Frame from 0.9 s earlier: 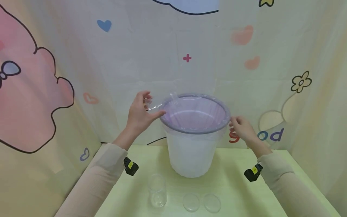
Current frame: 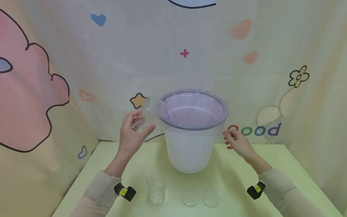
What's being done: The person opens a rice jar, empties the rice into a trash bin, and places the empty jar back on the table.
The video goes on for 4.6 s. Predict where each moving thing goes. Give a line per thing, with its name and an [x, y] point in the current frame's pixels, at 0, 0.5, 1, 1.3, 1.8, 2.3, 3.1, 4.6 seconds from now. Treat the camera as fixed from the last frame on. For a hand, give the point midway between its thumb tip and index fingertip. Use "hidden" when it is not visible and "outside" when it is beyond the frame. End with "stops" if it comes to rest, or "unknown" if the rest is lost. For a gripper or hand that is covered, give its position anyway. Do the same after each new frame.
clear plastic jar: [150, 113] [149, 127] [155, 143] [164, 154] [179, 164] [186, 171] [191, 181] [217, 180]
left hand: [151, 118] [152, 132] [159, 146] [169, 154] [181, 164] [187, 171] [193, 180] [183, 193]
right hand: [222, 132] [218, 140] [212, 147] [205, 152] [196, 158] [193, 163] [191, 173] [216, 171]

